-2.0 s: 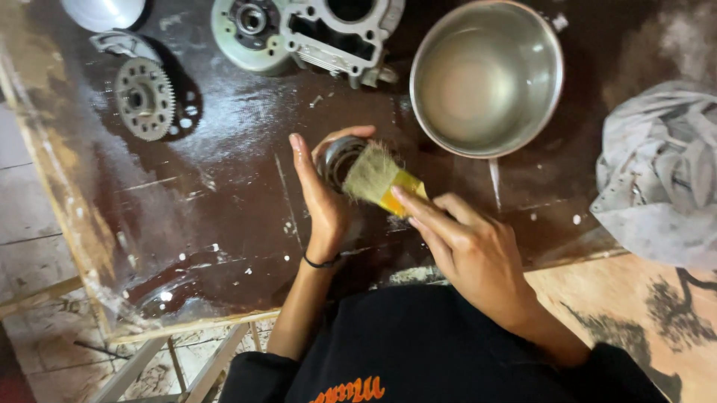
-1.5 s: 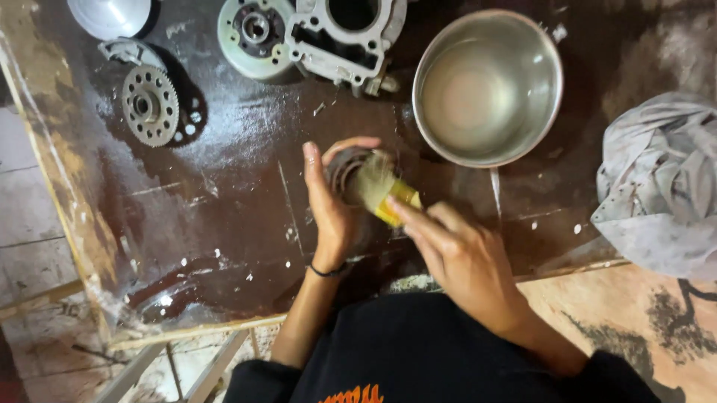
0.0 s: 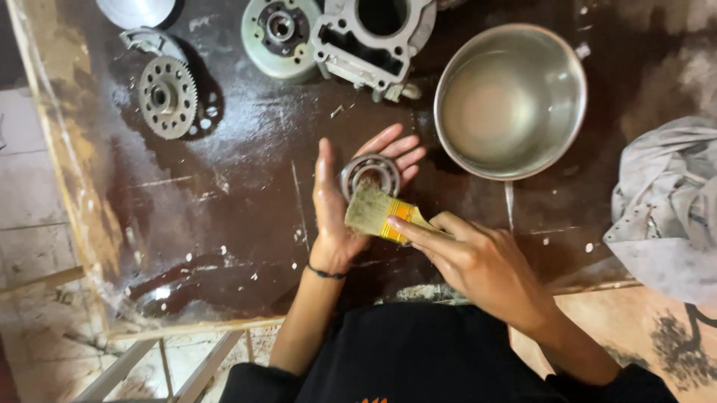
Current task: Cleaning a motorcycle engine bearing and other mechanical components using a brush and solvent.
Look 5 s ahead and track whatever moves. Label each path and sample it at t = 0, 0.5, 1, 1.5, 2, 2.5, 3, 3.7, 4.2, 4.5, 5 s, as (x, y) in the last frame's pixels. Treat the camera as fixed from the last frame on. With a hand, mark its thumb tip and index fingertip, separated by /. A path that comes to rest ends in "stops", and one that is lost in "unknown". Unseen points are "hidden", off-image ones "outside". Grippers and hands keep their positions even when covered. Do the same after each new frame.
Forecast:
steel ball bearing: (371, 180) (384, 182) (367, 180) (362, 182) (384, 186) (375, 197) (377, 201) (376, 214) (363, 191) (371, 197) (382, 200)
wooden paintbrush with red tip: (403, 222) (408, 206) (426, 182) (413, 217) (404, 222) (420, 188) (391, 217) (420, 207) (595, 136) (555, 167) (439, 243)
left hand: (320, 137)/(401, 127) (330, 142)/(412, 136) (296, 144)/(380, 115) (300, 153)/(371, 121) (335, 150)/(405, 134) (326, 159)/(391, 142) (380, 185)/(390, 151) (368, 176)/(385, 152) (307, 163)/(370, 141) (311, 167)/(382, 139) (342, 152)/(411, 149)
right hand: (430, 238)/(410, 214) (435, 221)/(416, 192) (438, 225)/(418, 203) (434, 248)/(410, 222) (430, 239)/(405, 203) (424, 233)/(396, 202) (417, 240)/(395, 206) (406, 213)/(408, 180) (580, 138)/(611, 105) (529, 168)/(548, 137) (421, 250)/(403, 223)

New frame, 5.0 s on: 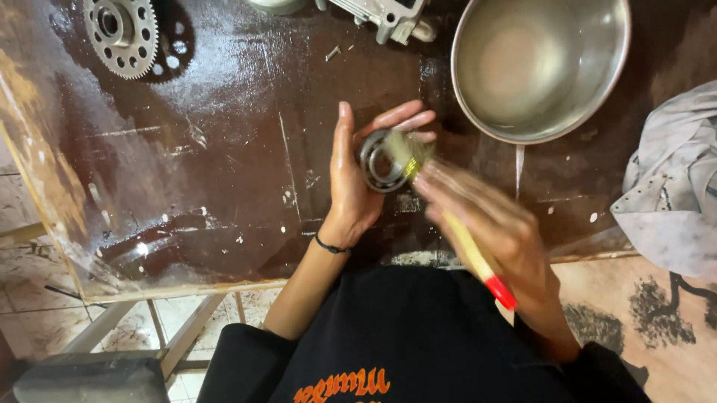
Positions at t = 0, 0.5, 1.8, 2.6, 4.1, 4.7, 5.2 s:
steel ball bearing: (383, 161) (384, 153) (377, 154) (374, 158) (390, 196) (403, 152) (401, 137)
wooden paintbrush with red tip: (446, 213) (441, 233) (440, 215) (451, 208) (513, 209) (489, 214) (504, 209)
left hand: (340, 104)/(419, 103) (312, 102)/(407, 87) (307, 115)/(387, 90) (309, 118)/(379, 101) (357, 125)/(401, 105) (354, 138)/(368, 102) (335, 149)/(366, 99)
right hand: (424, 219)/(408, 189) (422, 234)/(408, 203) (397, 210)/(398, 182) (406, 214)/(405, 188) (456, 212)/(455, 184) (438, 205)/(442, 181) (449, 202)/(455, 180)

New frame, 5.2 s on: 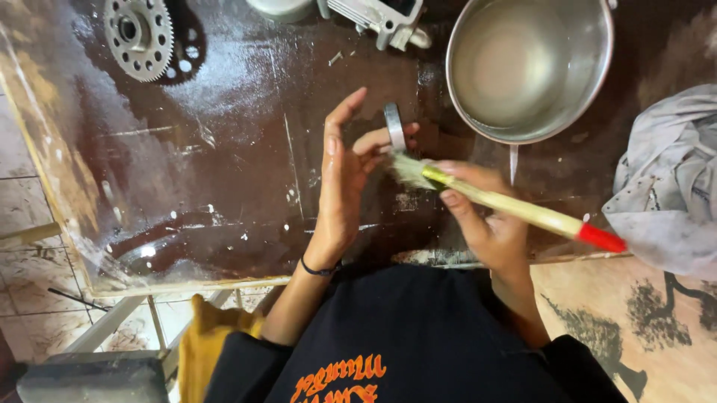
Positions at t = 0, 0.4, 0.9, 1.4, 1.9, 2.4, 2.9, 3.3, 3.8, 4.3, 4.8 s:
steel ball bearing: (394, 130) (380, 118) outside outside outside outside outside outside outside outside outside
wooden paintbrush with red tip: (493, 200) (509, 197) (550, 100) (591, 49) (616, 156) (667, 29) (581, 77) (599, 87) (542, 109) (600, 84) (587, 95)
left hand: (332, 138)/(362, 95) (335, 111)/(363, 77) outside outside outside outside outside outside outside outside outside
right hand: (441, 195)/(447, 173) (457, 183)/(475, 147) (469, 58)/outside (475, 33)/outside (478, 85)/(525, 20) (508, 1)/outside (444, 13)/outside (433, 44)/outside outside (445, 57)/outside (460, 1)/outside

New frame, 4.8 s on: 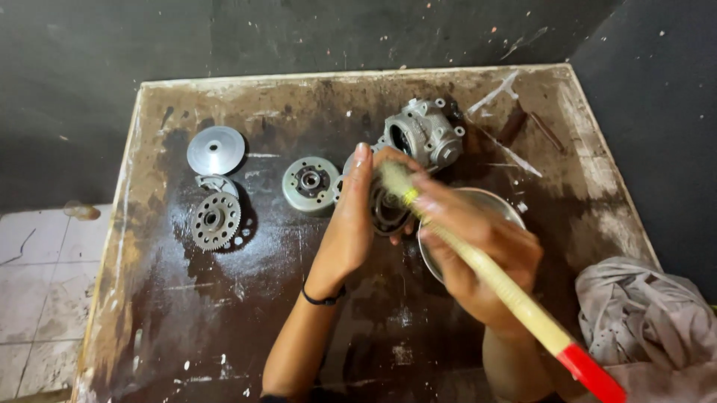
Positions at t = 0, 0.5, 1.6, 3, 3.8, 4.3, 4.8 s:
steel ball bearing: (389, 201) (391, 198) (396, 216) (403, 205) (396, 209) (381, 214) (367, 224)
wooden paintbrush with red tip: (482, 266) (515, 281) (516, 270) (502, 290) (520, 290) (507, 279) (509, 306)
left hand: (353, 146)/(415, 180) (350, 158)/(417, 177) (354, 168)/(433, 165) (382, 181)/(431, 164) (344, 200)/(425, 177) (324, 208)/(403, 191) (312, 224)/(380, 191)
right hand: (420, 229)/(431, 205) (437, 255)/(442, 226) (448, 228)/(461, 198) (419, 241)/(427, 207) (429, 244)/(433, 210) (415, 263)/(415, 233) (411, 284)/(407, 252)

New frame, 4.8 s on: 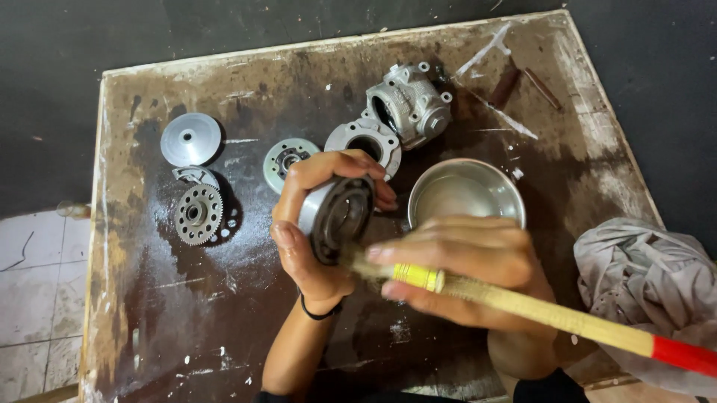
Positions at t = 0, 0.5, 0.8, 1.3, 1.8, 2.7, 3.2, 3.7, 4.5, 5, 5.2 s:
steel ball bearing: (337, 219) (320, 213) (320, 213) (328, 210) (346, 206) (385, 214) (384, 200) (376, 205) stops
wooden paintbrush with red tip: (499, 299) (493, 287) (498, 289) (501, 275) (502, 281) (530, 262) (511, 275) (522, 258) (515, 274) (523, 261) (521, 251)
left hand: (269, 229)/(353, 179) (249, 206)/(335, 175) (251, 201)/(332, 174) (262, 196)/(339, 172) (288, 192)/(362, 165) (350, 179)/(409, 167) (326, 183)/(399, 173) (324, 203)/(400, 162) (326, 213)/(401, 164) (345, 218)/(369, 132) (344, 222)/(365, 131)
right hand: (393, 279)/(385, 246) (387, 253)/(385, 220) (389, 251)/(387, 219) (396, 225)/(400, 196) (396, 240)/(394, 211) (456, 213)/(463, 181) (430, 230)/(431, 205) (452, 203)/(456, 174) (429, 243)/(436, 199) (451, 206)/(452, 176) (446, 211)/(451, 181)

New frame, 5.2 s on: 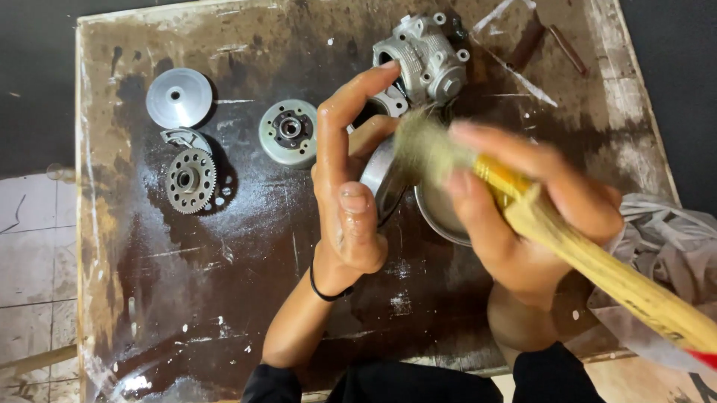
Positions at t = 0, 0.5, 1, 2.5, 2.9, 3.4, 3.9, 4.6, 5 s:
steel ball bearing: (387, 179) (395, 180) (395, 194) (394, 228) (390, 222) (393, 225) (397, 220) stops
wooden paintbrush with red tip: (549, 229) (532, 291) (559, 262) (590, 205) (568, 233) (586, 207) (575, 228) (568, 242) (560, 263)
left hand: (348, 193)/(372, 86) (344, 194)/(395, 81) (340, 208)/(418, 91) (412, 256)/(420, 155) (406, 250)/(423, 145) (395, 293)/(425, 155) (387, 285)/(430, 146) (392, 277)/(431, 146) (392, 279)/(436, 147)
right hand: (464, 182)/(472, 147) (448, 228)/(458, 191) (459, 227)/(475, 182) (523, 209)/(502, 194) (498, 226)/(480, 200) (511, 207)/(492, 186) (498, 225)/(481, 195) (497, 229)/(480, 199) (493, 254)/(484, 216)

